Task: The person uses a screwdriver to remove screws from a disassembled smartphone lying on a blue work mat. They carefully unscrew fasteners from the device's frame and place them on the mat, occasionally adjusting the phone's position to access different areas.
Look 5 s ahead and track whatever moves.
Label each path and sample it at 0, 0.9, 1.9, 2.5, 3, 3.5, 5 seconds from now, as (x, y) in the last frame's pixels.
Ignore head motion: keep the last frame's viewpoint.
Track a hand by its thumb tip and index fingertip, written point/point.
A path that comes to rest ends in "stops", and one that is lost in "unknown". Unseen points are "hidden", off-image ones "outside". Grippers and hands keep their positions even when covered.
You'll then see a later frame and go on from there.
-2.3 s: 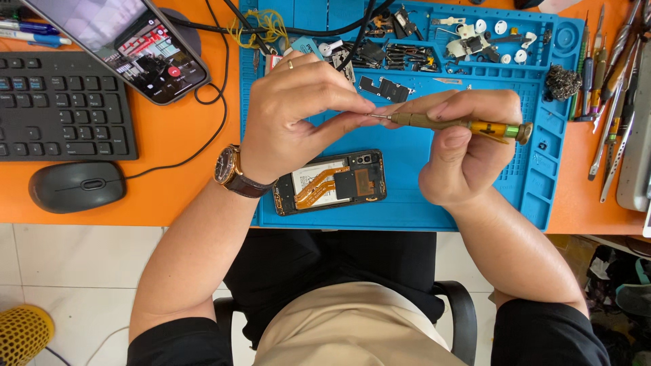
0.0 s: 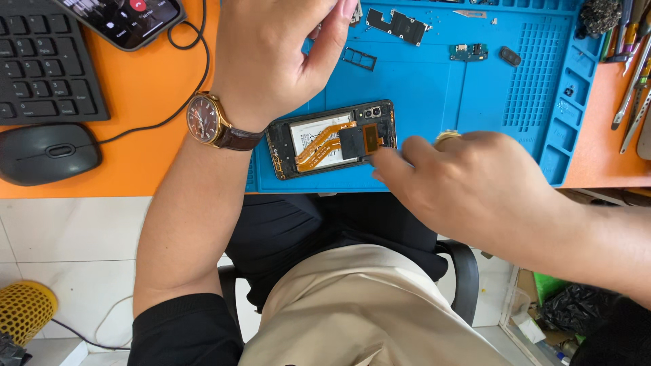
olive and yellow precision screwdriver: (444, 140) (372, 23) (514, 7) (504, 22) (487, 35) (455, 168) (416, 165)
right hand: (404, 159)/(416, 172) (349, 38)/(358, 27) (513, 19)/outside (489, 31)/(486, 5) (464, 45)/(471, 31) (439, 172)/(444, 157) (425, 171)/(463, 187)

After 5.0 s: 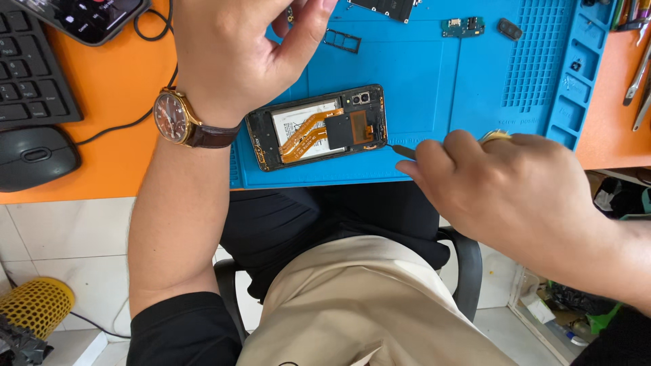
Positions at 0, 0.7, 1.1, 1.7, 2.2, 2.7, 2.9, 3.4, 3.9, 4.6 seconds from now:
olive and yellow precision screwdriver: (409, 153) (429, 116) (437, 33) outside outside (414, 13) (360, 33) (346, 41) (339, 59) (335, 67)
disassembled smartphone with orange flex cables: (316, 127) (316, 127) (331, 124) (330, 148) (378, 141) (338, 133) (331, 138) (324, 133) (323, 134) (334, 128)
right hand: (418, 158)/(459, 175) (401, 123)/(447, 119) (429, 31)/(438, 24) outside outside (387, 19)/(386, 11) (344, 38)/(340, 30) (331, 47)/(327, 32) (328, 70)/(312, 45) (327, 79)/(312, 57)

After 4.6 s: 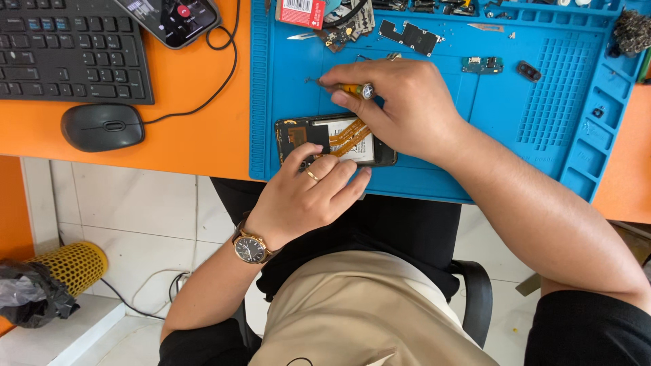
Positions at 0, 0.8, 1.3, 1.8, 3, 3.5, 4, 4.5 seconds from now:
olive and yellow precision screwdriver: (344, 88) (356, 83) (505, 15) (516, 56) (521, 62) (526, 58) (525, 57) (516, 51)
left hand: (360, 175)/(366, 171) (302, 120)/(295, 107) (390, 65)/(381, 17) (411, 79)/(413, 52) (410, 80)/(409, 59) (409, 78)/(408, 60) (412, 77)/(406, 63) (406, 78)/(404, 57)
right hand: (335, 97)/(326, 78) (348, 97)/(338, 74) (511, 18)/(482, 5) (531, 53)/(512, 50) (534, 58)/(519, 58) (537, 56)/(519, 56) (539, 52)/(519, 52) (517, 49)/(509, 42)

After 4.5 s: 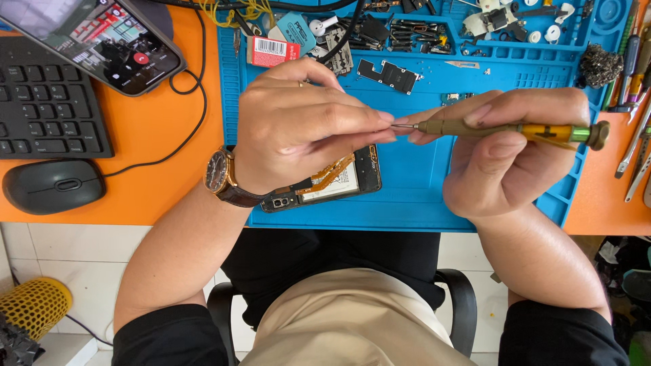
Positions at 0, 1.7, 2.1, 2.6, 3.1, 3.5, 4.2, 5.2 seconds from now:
olive and yellow precision screwdriver: (503, 129) (437, 177) (434, 173) (520, 127) (476, 126) (471, 127) (466, 131) (406, 212)
left hand: (389, 138)/(387, 121) (286, 40)/(272, 69) (304, 66)/(318, 53) (348, 103)/(341, 84) (376, 128)/(366, 110) (370, 129)/(361, 110) (372, 125)/(368, 108) (319, 88)/(326, 86)
right hand: (507, 137)/(492, 111) (366, 210)/(393, 204) (370, 200)/(396, 206) (483, 143)/(504, 100) (460, 143)/(475, 103) (455, 144)/(467, 103) (449, 145)/(464, 107) (388, 215)/(387, 203)

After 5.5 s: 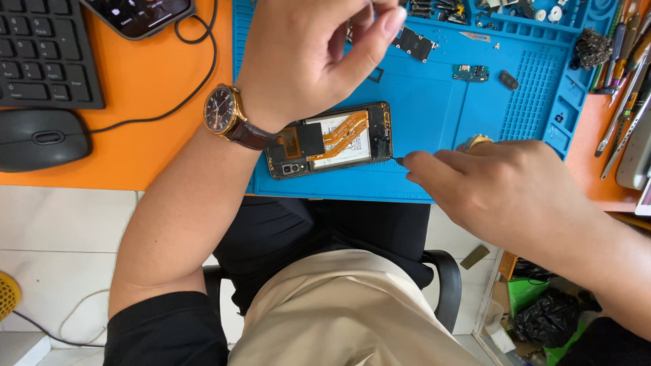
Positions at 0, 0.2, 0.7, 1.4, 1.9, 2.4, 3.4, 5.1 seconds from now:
olive and yellow precision screwdriver: (472, 143) (476, 138) (474, 138) (458, 78) (441, 91) (455, 81) (456, 82) hidden
disassembled smartphone with orange flex cables: (329, 140) (329, 140) (329, 140) (329, 140) (329, 140) (329, 140) (329, 140) (344, 133)
left hand: (393, 19)/(387, 29) (399, 28)/(388, 40) (401, 28)/(400, 35) (324, 65)/(325, 63) (332, 72)/(312, 59) (340, 83)/(313, 59) (334, 73)/(316, 50) (375, 161)/(374, 99)
right hand: (463, 158)/(436, 175) (405, 176)/(456, 175) (400, 176)/(452, 181) (453, 85)/(463, 68) (432, 93)/(446, 77) (449, 87)/(464, 70) (446, 89)/(463, 70) unknown

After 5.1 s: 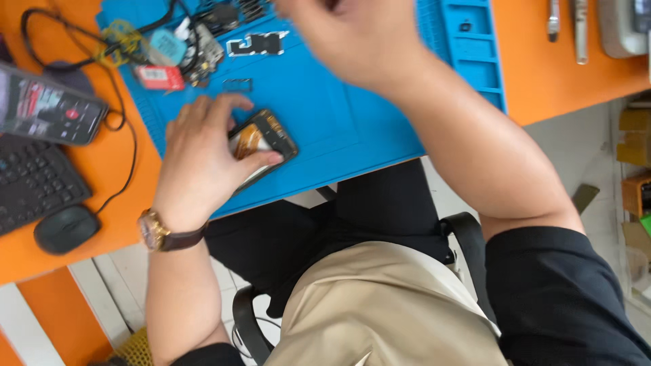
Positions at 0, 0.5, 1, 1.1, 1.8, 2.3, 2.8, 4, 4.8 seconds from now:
olive and yellow precision screwdriver: hidden hidden outside outside outside (285, 115) (269, 129) (265, 97) (257, 94)
disassembled smartphone with orange flex cables: (254, 147) (207, 159) (232, 160) (238, 157) (221, 166) (220, 163) (214, 164) (205, 173) (212, 171)
left hand: (279, 161)/(250, 111) (176, 167)/(151, 166) (204, 178)/(185, 210) (210, 176)/(190, 205) (222, 197)/(183, 178) (205, 203)/(193, 186) (202, 202)/(194, 188) (204, 202)/(186, 175) (213, 199)/(190, 173)

